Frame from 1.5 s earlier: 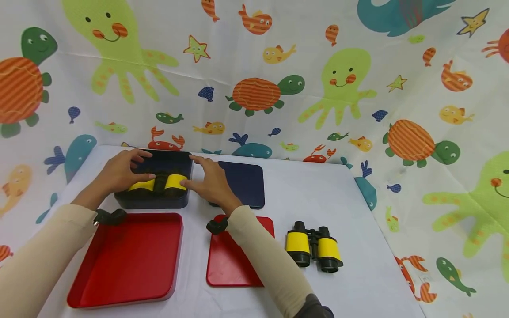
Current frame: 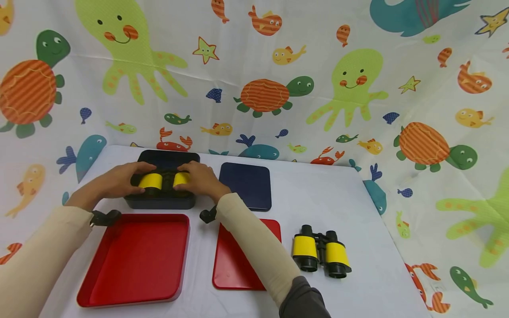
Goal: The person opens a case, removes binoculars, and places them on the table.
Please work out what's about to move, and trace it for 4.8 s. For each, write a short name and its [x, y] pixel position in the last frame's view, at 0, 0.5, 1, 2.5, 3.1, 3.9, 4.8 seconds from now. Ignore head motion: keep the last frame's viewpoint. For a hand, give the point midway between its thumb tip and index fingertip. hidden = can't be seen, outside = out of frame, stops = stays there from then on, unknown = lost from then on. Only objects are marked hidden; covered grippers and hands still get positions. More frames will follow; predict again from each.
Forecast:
yellow and black binoculars: [167, 181] [167, 182] [166, 178] [230, 174] [257, 180] [285, 187] [300, 190]
left hand: [144, 180] [142, 183] [139, 178] [209, 174] [237, 179] [268, 185] [285, 188]
right hand: [170, 178] [176, 181] [176, 177] [241, 175] [267, 182] [295, 190] [310, 192]

